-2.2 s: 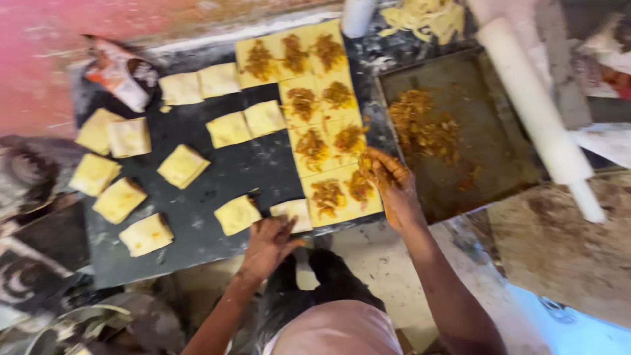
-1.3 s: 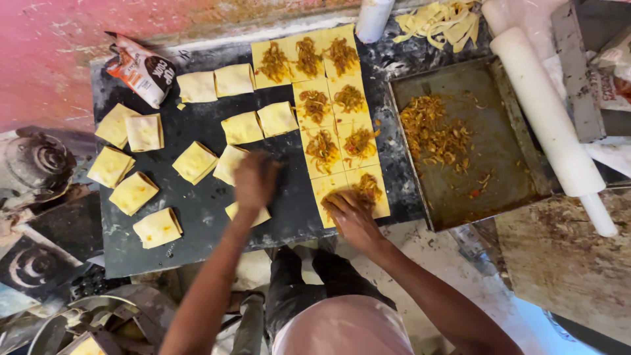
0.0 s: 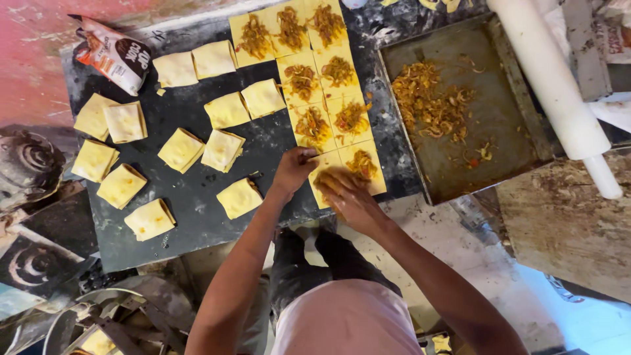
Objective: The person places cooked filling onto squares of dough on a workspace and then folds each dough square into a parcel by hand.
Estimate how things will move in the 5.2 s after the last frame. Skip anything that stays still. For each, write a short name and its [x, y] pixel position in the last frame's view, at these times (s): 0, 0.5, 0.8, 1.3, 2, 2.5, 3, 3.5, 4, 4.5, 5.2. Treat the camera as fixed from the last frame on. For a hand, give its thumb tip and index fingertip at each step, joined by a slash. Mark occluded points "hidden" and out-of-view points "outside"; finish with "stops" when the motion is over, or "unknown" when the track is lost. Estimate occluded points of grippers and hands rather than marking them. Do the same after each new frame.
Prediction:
left hand: [318, 162]/[316, 152] [337, 167]/[333, 163] [330, 156]/[326, 150] [341, 219]/[333, 189] [359, 156]/[348, 148] [376, 153]/[371, 149] [367, 172]/[366, 165] [371, 208]/[368, 178] [274, 127]/[275, 122] [286, 121]/[285, 119] [303, 121]/[301, 110]
right hand: [335, 198]/[321, 182] [337, 206]/[319, 191] [337, 203]/[315, 190] [375, 157]/[369, 144] [379, 203]/[363, 182] [371, 194]/[359, 178] [390, 181]/[388, 168] [447, 148]/[451, 140] [308, 130]/[309, 112] [314, 124]/[310, 108] [319, 129]/[319, 123]

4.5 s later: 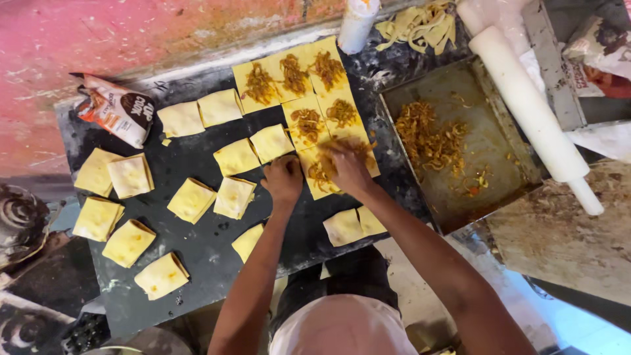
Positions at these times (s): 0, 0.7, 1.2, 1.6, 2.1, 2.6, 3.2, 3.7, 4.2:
dough square with filling: [321, 173] [323, 175] [323, 173] [322, 170] [323, 166] [323, 167] [329, 178] [314, 176] [286, 178]
left hand: [295, 163]/[294, 161] [311, 162]/[309, 151] [308, 160]/[309, 150] [308, 155]/[309, 148] [331, 157]/[324, 157] [325, 143]/[324, 138] [333, 190]/[319, 169] [318, 181]/[306, 167] [295, 181]/[289, 165]
right hand: [326, 167]/[321, 151] [331, 171]/[330, 165] [456, 146]/[458, 138] [322, 187]/[313, 175] [336, 192]/[319, 178] [335, 188]/[311, 177] [369, 173]/[363, 165] [347, 197]/[342, 185] [310, 195]/[309, 186]

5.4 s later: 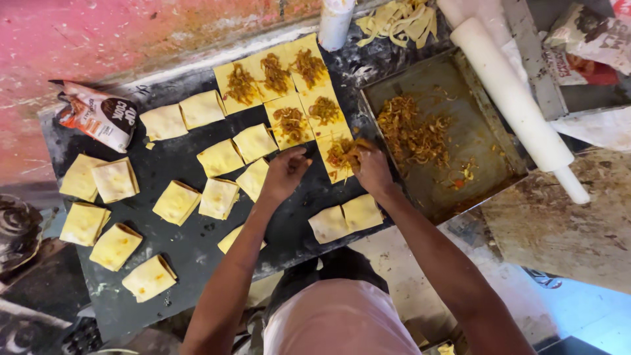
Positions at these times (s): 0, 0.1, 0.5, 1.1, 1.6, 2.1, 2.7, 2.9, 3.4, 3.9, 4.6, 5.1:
dough square with filling: [339, 156] [339, 156] [339, 156] [338, 156] [339, 159] [335, 157] [340, 162] [345, 166] [256, 185] [139, 185] [139, 178] [139, 178]
left hand: [309, 164]/[304, 153] [312, 161]/[307, 151] [310, 149]/[308, 146] [318, 147]/[316, 145] [344, 148]/[338, 149] [335, 132]/[329, 130] [347, 169]/[333, 148] [352, 174]/[334, 155] [262, 185]/[252, 176] [152, 179]/[142, 172] [187, 103]/[185, 93] [184, 134]/[183, 125]
right hand: [354, 160]/[352, 153] [357, 154]/[355, 147] [360, 148]/[354, 132] [340, 168]/[332, 154] [351, 182]/[333, 173] [349, 178]/[325, 168] [385, 143]/[379, 137] [369, 151]/[362, 146] [357, 166]/[353, 157] [349, 160]/[346, 153] [294, 133]/[281, 116] [348, 114]/[346, 108]

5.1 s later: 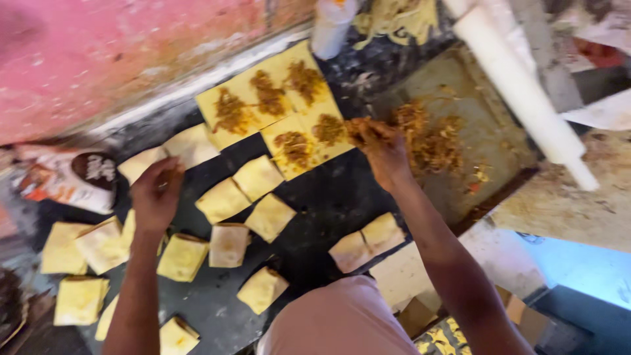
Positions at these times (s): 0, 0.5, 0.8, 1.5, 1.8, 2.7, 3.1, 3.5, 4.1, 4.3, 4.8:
dough square with filling: [292, 147] [292, 147] [292, 147] [292, 147] [292, 147] [292, 147] [292, 147] [286, 135] [284, 138] [289, 143] [294, 145]
left hand: [179, 170]/[175, 159] [205, 182]/[203, 169] [186, 190]/[183, 177] [185, 92]/[181, 92] [204, 85]/[188, 79] [235, 139]/[221, 111] [233, 129]/[230, 122] [269, 121]/[258, 120] [286, 114]/[279, 108] [293, 126]/[283, 122] [305, 161]/[296, 146]
right hand: [367, 130]/[362, 122] [435, 156]/[434, 152] [394, 131]/[384, 115] [220, 119]/[221, 104] [228, 132]/[208, 119] [274, 102]/[267, 98] [285, 159]/[272, 141] [304, 161]/[284, 147] [297, 167]/[277, 154] [310, 154]/[289, 150] [324, 127]/[319, 106]

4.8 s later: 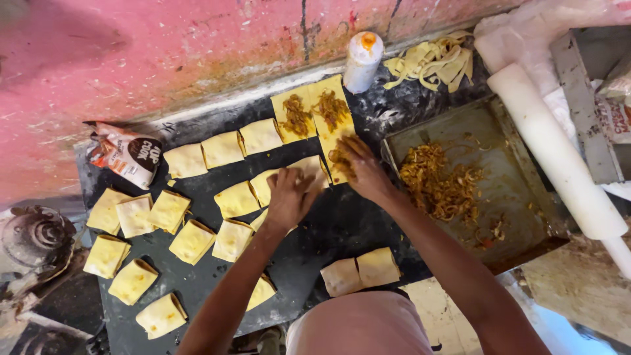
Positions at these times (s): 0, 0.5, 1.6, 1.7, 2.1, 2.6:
dough square with filling: [341, 156] [348, 155] [353, 165] [349, 164] stops
left hand: [318, 190]/[313, 174] [343, 144]/[334, 138] [361, 198]/[355, 167] [357, 196]/[351, 168] [350, 195]/[349, 178] [280, 201]/[276, 184]
right hand: [342, 162]/[340, 142] [356, 184]/[343, 169] [383, 183]/[380, 176] [387, 185]/[386, 179] [436, 208]/[432, 191] [419, 154]/[409, 142]

